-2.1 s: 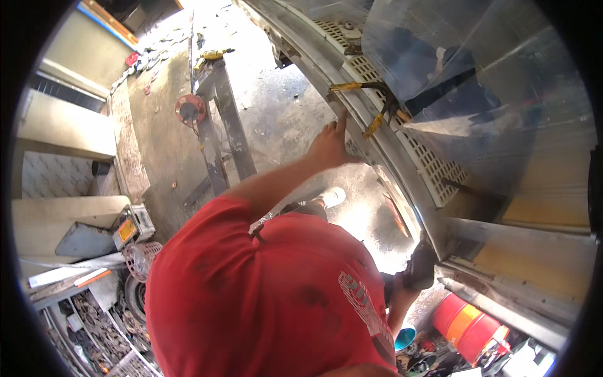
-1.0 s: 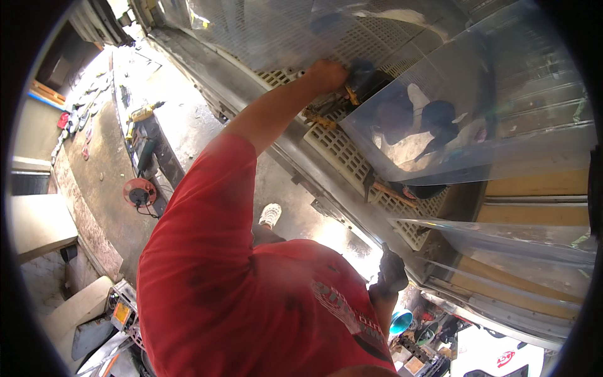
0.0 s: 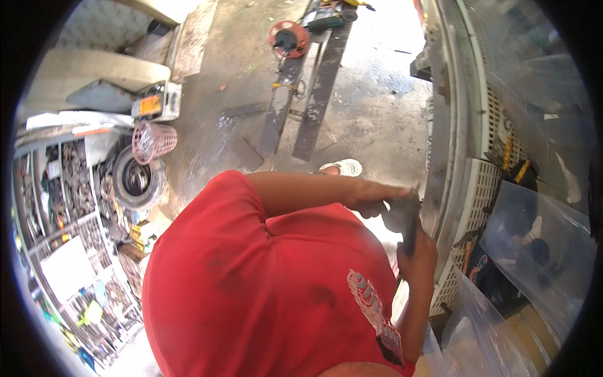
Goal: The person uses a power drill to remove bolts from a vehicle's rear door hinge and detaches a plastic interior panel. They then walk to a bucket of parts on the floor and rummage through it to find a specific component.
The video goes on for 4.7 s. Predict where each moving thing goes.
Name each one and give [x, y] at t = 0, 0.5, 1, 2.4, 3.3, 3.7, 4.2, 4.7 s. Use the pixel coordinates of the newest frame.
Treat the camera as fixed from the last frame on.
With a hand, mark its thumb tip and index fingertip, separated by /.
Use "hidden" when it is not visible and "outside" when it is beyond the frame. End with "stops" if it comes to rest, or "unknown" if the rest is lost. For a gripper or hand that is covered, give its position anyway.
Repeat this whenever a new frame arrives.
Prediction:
black cordless impact driver: [405, 221] [302, 124] [292, 111] [294, 110] [294, 110] [294, 110] [294, 110] hidden
white metal hinge plate: hidden hidden hidden [504, 134] [293, 146] [277, 133] [282, 134] hidden
dark metal bolt: hidden hidden hidden [247, 126] [271, 182] [268, 171] [266, 156] hidden
left hand: [405, 196]/[393, 215] [286, 122]/[294, 121] [278, 113]/[273, 116] [254, 127]/[246, 126] [274, 182]/[269, 181] [237, 211]/[233, 213] [263, 158]/[273, 157] [347, 231]/[352, 227]
right hand: [401, 245]/[419, 215] [364, 228]/[371, 203] [369, 225]/[377, 208] [497, 121]/[506, 121] [315, 167]/[319, 148] [290, 141]/[291, 133] [342, 212]/[348, 204] [257, 280]/[257, 278]

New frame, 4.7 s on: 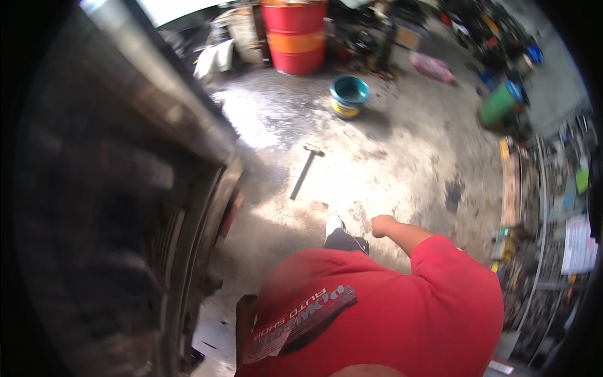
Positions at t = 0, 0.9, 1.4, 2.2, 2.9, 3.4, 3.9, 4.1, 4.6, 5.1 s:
left hand: [258, 298]/[255, 294] [311, 152]/[313, 150] [397, 87]/[394, 87] [431, 80]/[430, 82] [453, 64]/[449, 64] [452, 54]/[449, 54] [453, 32]/[450, 32] [458, 36]/[454, 36] [450, 25]/[448, 26] [435, 9]/[433, 10]
right hand: [378, 231]/[378, 230] [417, 212]/[419, 215] [443, 187]/[443, 194] [496, 124]/[497, 128] [493, 75]/[493, 77] [490, 61]/[490, 62] [490, 67]/[490, 70] [485, 56]/[485, 58] [476, 40]/[474, 42] [466, 20]/[465, 24]

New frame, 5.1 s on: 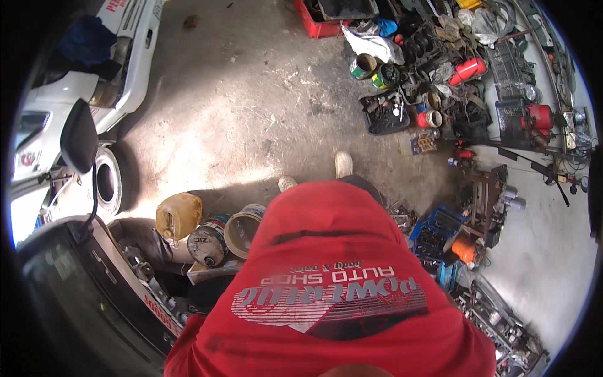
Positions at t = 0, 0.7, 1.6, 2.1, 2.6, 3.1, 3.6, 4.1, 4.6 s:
left hand: [254, 238]/[252, 240] [221, 185]/[218, 191] [218, 8]/[216, 8] [252, 16]/[248, 18] [259, 20]/[255, 24] [269, 18]/[257, 18] [332, 52]/[329, 56] [370, 78]/[365, 77] [378, 81]/[376, 86]
right hand: [380, 253]/[377, 248] [340, 103]/[344, 112] [297, 78]/[289, 80] [310, 79]/[313, 86] [310, 87]/[303, 92] [319, 101]/[310, 101] [342, 87]/[334, 86] [349, 79]/[346, 81] [339, 82]/[336, 83]

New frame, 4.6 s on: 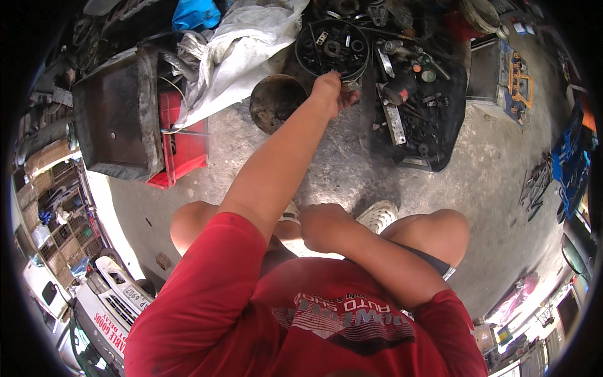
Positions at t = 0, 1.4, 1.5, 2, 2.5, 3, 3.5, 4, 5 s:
round can full of nuts and bolts: [332, 50] [334, 115] stops
left hand: [338, 72]/[348, 80] [325, 115]/[327, 97] [327, 108]/[330, 90] [314, 118]/[311, 104] [317, 123]/[316, 111] [307, 127]/[301, 112] [319, 119]/[316, 107] [314, 107]/[315, 97] [311, 117]/[310, 112]
right hand: [314, 233]/[313, 231] [319, 220]/[311, 215] [319, 220]/[310, 215] [326, 223]/[316, 217] [314, 220]/[317, 215] [310, 219]/[316, 211] [310, 214]/[313, 205] [318, 208]/[313, 204] [321, 212]/[313, 207]

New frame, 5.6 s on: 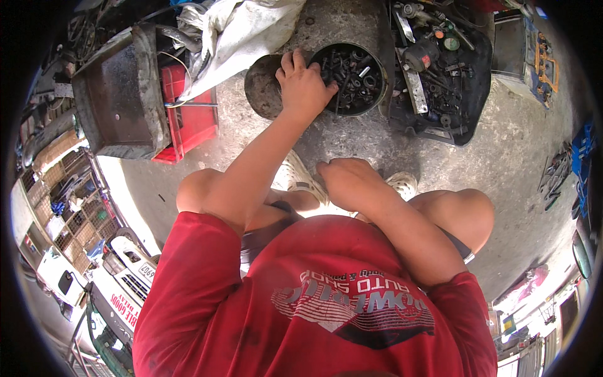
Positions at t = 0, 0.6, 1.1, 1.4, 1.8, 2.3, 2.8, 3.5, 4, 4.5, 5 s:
small metal nut: hidden hidden hidden hidden hidden hidden hidden hidden hidden [320, 68] [332, 118]
left hand: [330, 84]/[318, 70] [331, 85]/[319, 72] [345, 107]/[338, 100] [354, 120]/[350, 111] [332, 86]/[325, 65] [326, 91]/[322, 84] [328, 78]/[322, 69] [326, 68]/[318, 62] [322, 68]/[317, 65] [321, 69]/[315, 62] [326, 123]/[323, 114]
right hand: [329, 182]/[328, 174] [341, 180]/[330, 173] [342, 183]/[331, 175] [343, 186]/[333, 181] [342, 183]/[332, 176] [343, 182]/[332, 174] [342, 181]/[332, 175] [335, 180]/[330, 175] [337, 181]/[327, 174] [339, 175]/[330, 167] [336, 126]/[338, 128]

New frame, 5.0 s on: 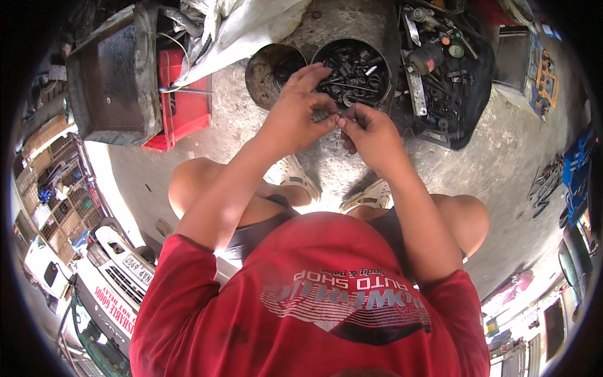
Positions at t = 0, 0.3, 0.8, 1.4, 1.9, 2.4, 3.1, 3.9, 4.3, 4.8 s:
dark metal bolt: [347, 114] [332, 145] [318, 177] [315, 172] [312, 171] [312, 167] hidden hidden hidden hidden
left hand: [330, 117]/[327, 109] [300, 87]/[295, 80] [325, 78]/[322, 61] [346, 82]/[346, 76] [340, 72]/[339, 65] [327, 82]/[327, 69] [331, 80]/[331, 71] [363, 78]/[370, 60] [354, 76]/[351, 66] [340, 74]/[335, 66]
right hand: [340, 121]/[341, 124] [330, 147]/[332, 150] [317, 184]/[308, 188] [317, 178]/[308, 174] [317, 175]/[306, 169] [317, 173]/[307, 167] stops

